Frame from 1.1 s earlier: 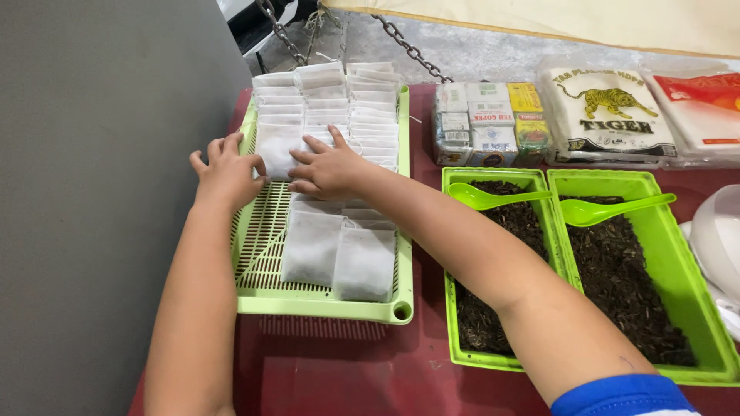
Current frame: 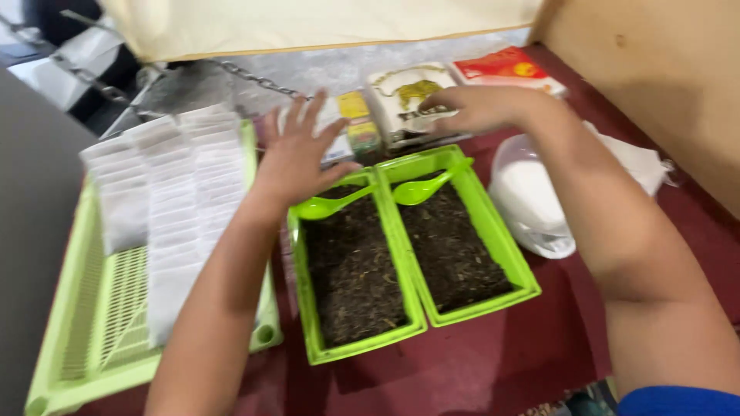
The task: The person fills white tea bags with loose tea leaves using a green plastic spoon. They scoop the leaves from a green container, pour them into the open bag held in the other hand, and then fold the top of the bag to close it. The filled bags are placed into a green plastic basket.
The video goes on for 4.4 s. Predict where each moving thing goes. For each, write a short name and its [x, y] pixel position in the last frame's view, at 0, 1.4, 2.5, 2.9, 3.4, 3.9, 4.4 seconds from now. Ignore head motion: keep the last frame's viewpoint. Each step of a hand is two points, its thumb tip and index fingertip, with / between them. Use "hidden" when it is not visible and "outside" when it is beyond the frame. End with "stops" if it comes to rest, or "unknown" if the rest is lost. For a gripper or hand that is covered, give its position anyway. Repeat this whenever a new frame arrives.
empty white tea bag: hidden [625, 155] [426, 203] [373, 235] [378, 229] [378, 219] [387, 205]
left hand: [359, 169]/[345, 124] [637, 155]/[614, 136] [416, 203]/[413, 203] [376, 224]/[378, 222] [369, 216]/[376, 215] [381, 215]/[379, 216] [379, 231]/[381, 171]
right hand: [429, 125]/[424, 111] [635, 136]/[622, 131] [444, 184]/[433, 175] [403, 218]/[391, 219] [415, 210]/[402, 211] [415, 225]/[409, 218] [429, 207]/[426, 203]

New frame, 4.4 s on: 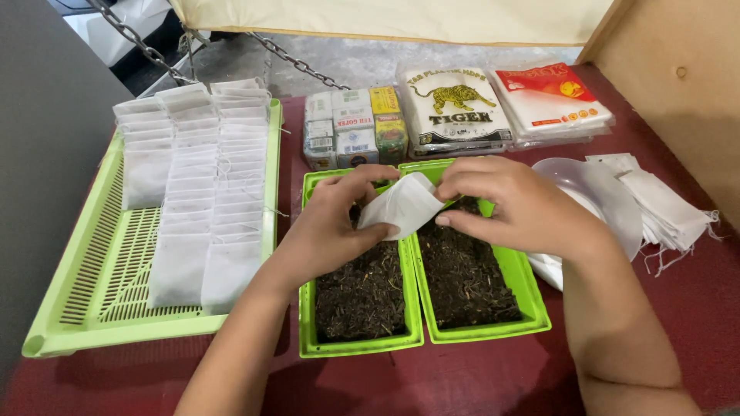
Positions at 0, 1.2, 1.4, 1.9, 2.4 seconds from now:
empty white tea bag: [401, 207] [413, 193] [412, 201] [414, 202] [406, 211]
left hand: [388, 232]/[402, 170] [386, 217]/[382, 196] [380, 209]/[376, 202] [385, 213]/[379, 209] [395, 236]/[388, 205]
right hand: [445, 217]/[442, 212] [462, 206]/[466, 202] [458, 209]/[462, 206] [454, 213]/[451, 210] [453, 216]/[448, 215]

